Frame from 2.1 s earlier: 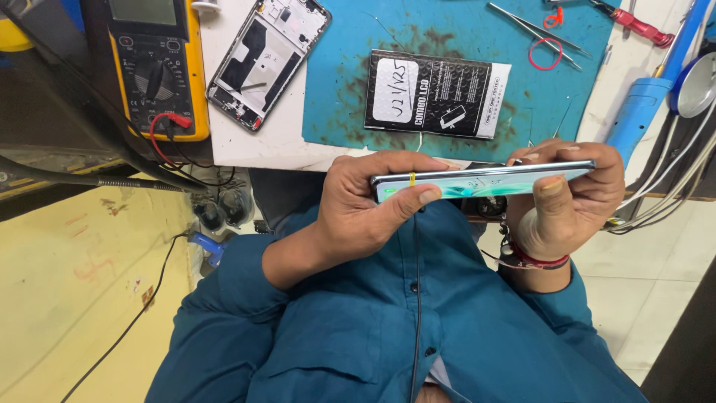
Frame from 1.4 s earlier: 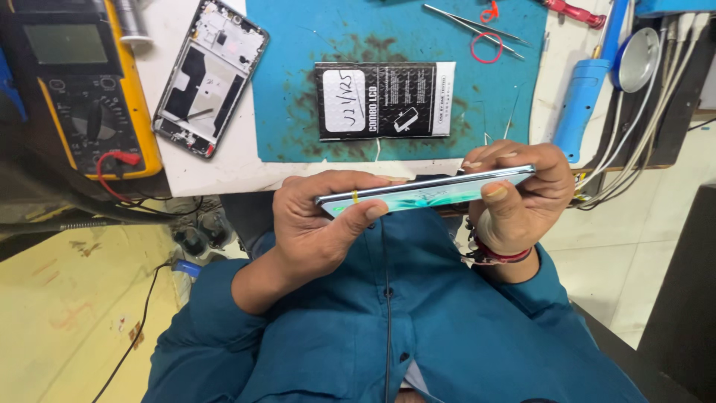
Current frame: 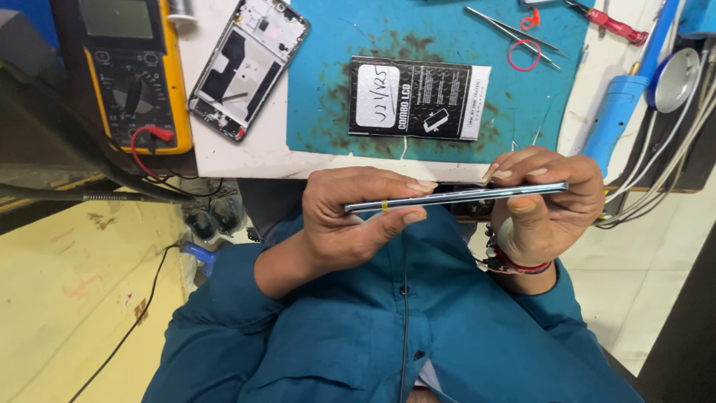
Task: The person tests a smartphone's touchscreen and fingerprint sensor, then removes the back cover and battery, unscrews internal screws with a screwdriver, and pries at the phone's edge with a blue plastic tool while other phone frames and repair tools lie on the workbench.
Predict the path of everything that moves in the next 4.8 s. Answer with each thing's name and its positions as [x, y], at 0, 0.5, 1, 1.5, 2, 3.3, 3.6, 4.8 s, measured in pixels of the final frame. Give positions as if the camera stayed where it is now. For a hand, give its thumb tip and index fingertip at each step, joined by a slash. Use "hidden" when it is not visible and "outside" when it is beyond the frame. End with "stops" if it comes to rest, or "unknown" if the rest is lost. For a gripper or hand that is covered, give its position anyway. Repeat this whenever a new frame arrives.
smartphone with exposed battery: [456, 198] [459, 192] [442, 166] [440, 168] [423, 168] [417, 149] [415, 148] [358, 83]
yellow rubber band: [384, 206] [385, 201] [401, 213] [406, 216] [403, 206] [401, 186] [403, 185] [394, 136]
left hand: [413, 215]/[416, 192] [418, 213]/[422, 182] [425, 170]/[436, 153] [421, 168]/[436, 140] [410, 145]/[426, 137] [407, 126]/[421, 118] [405, 125]/[421, 116] [353, 51]/[345, 21]
right hand: [521, 198]/[539, 180] [518, 193]/[539, 170] [475, 159]/[498, 117] [475, 156]/[471, 150] [454, 154]/[455, 156] [445, 129]/[444, 135] [444, 128]/[443, 131] [395, 155]/[403, 127]

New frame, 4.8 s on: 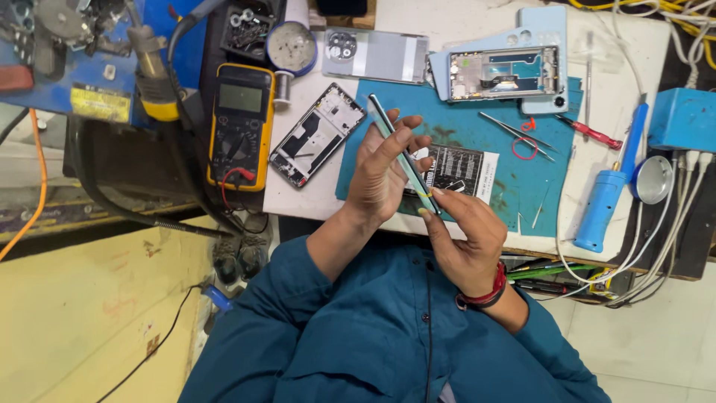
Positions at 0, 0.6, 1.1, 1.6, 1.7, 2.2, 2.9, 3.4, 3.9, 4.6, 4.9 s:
smartphone with exposed battery: [403, 154] [422, 152] [437, 171] [416, 170] [413, 166] [412, 166] [422, 164] [420, 147] [422, 152] [424, 146] [427, 134]
yellow rubber band: [426, 196] [450, 187] [457, 178] [463, 168] [461, 172] [456, 202] [454, 204] [437, 202] [446, 196] [458, 187] [459, 176]
left hand: [401, 132]/[396, 113] [395, 139]/[411, 126] [415, 164]/[429, 150] [423, 180]/[430, 159] [424, 169]/[429, 145] [423, 165]/[435, 145] [434, 160]/[451, 145] [436, 145]/[449, 131] [438, 149]/[451, 137] [438, 142]/[450, 126] [441, 127]/[454, 113]
right hand: [426, 211]/[435, 188] [459, 197]/[462, 176] [454, 204]/[453, 186] [450, 198]/[446, 178] [437, 211]/[441, 187] [487, 171]/[476, 171] [509, 167]/[485, 196] [421, 215]/[447, 194] [404, 215]/[444, 210] [509, 138]/[483, 173] [506, 124]/[486, 157]

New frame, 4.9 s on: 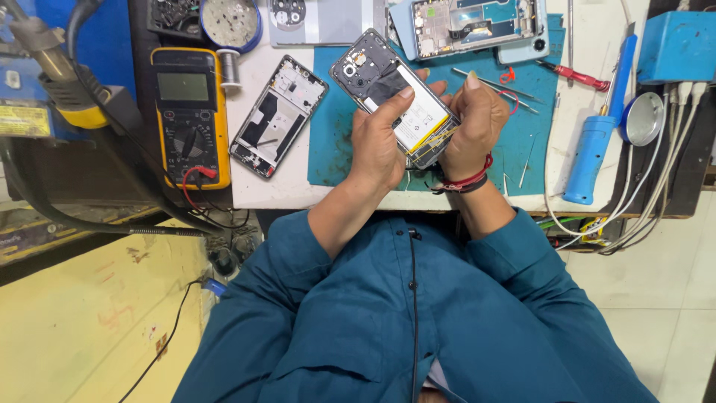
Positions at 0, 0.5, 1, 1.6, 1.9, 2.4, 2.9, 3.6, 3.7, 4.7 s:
smartphone with exposed battery: [395, 100] [399, 85] [402, 75] [381, 42] [352, 37] [386, 65] [419, 102] [422, 106] [425, 105] [425, 145]
yellow rubber band: [432, 143] [440, 125] [445, 114] [424, 118] [393, 181] [393, 181] [393, 181] [385, 190] [389, 189] hidden
left hand: [409, 90]/[422, 72] [412, 77]/[426, 55] [415, 64]/[429, 45] [394, 32]/[392, 2] [365, 28]/outside [403, 60]/[415, 47] [401, 121]/[410, 117] [387, 215]/[385, 198] [387, 216]/[384, 203] [326, 110]/[321, 109]
right hand: [478, 77]/[460, 117] [481, 51]/[466, 92] [510, 29]/[476, 78] [476, 58]/[445, 54] [488, 76]/[465, 63] [413, 119]/[407, 83] [447, 139]/[441, 119] [452, 138]/[447, 117] [456, 136]/[450, 115] [450, 169]/[439, 153]

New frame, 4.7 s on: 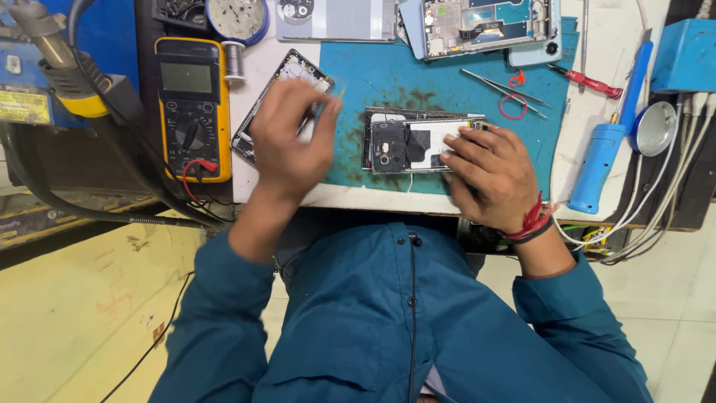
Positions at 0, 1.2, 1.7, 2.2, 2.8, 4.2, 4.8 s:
grey phone back cover: [336, 17] [336, 17] [336, 17] [308, 17] [354, 126] [378, 125] [374, 130]
blue rotary glue remover tool: [596, 168] [596, 168] [596, 168] [596, 168] [596, 168] [427, 179] [422, 187]
left hand: [330, 108]/[325, 106] [389, 172]/[382, 147] [397, 183]/[384, 147] [381, 173]/[368, 141] [359, 97]/[343, 62] [322, 89]/[416, 62] [331, 94]/[418, 67]
right hand: [454, 172]/[444, 155] [437, 180]/[443, 163] [437, 146]/[446, 122] [377, 42]/[361, 3] [420, 162]/[405, 139] [414, 190]/[433, 155] [405, 195]/[429, 160]

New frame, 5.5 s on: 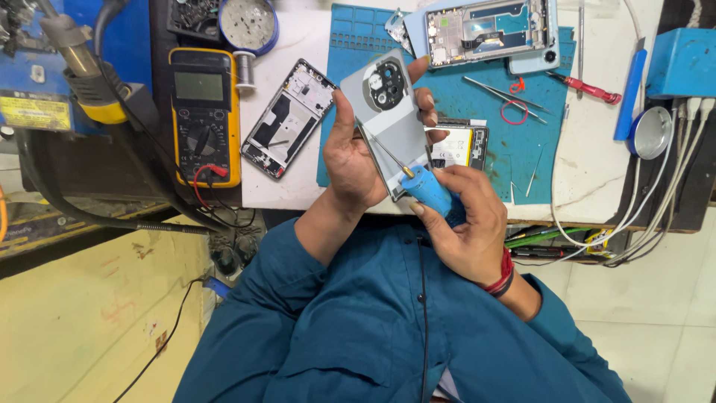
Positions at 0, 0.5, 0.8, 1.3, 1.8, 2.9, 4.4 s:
grey phone back cover: [387, 123] [383, 123] [383, 121] [376, 116] [356, 104] [372, 123] [414, 112]
blue rotary glue remover tool: [432, 194] [432, 197] [434, 203] [432, 201] [431, 209] [483, 204] [493, 262]
left hand: [329, 93]/[420, 71] [323, 88]/[416, 68] [323, 87]/[413, 66] [317, 87]/[398, 60] [292, 78]/[374, 46] [326, 69]/[414, 74] [398, 265]/[390, 266]
right hand: [416, 205]/[438, 173] [419, 209]/[439, 179] [420, 214]/[442, 185] [421, 214]/[443, 186] [422, 223]/[441, 195] [475, 209]/[490, 189] [475, 284]/[476, 238]

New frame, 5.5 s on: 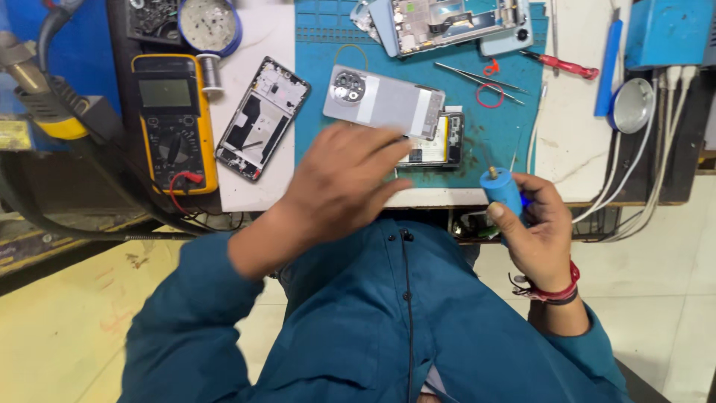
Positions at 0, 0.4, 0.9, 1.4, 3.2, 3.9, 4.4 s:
grey phone back cover: [384, 102] [384, 102] [384, 102] [384, 102] hidden [366, 151] [367, 151]
blue rotary glue remover tool: [505, 198] [487, 251] [471, 252] [466, 239] [498, 211] [407, 205] [409, 206]
left hand: [401, 187]/[402, 151] [411, 243]/[404, 241] [331, 242]/[332, 244] [377, 252]/[381, 239] unknown
right hand: [492, 208]/[508, 176] [473, 268]/[484, 228] [467, 261]/[474, 238] [456, 258]/[459, 223] [490, 215]/[508, 186] [395, 218]/[415, 186] [396, 221]/[417, 190]

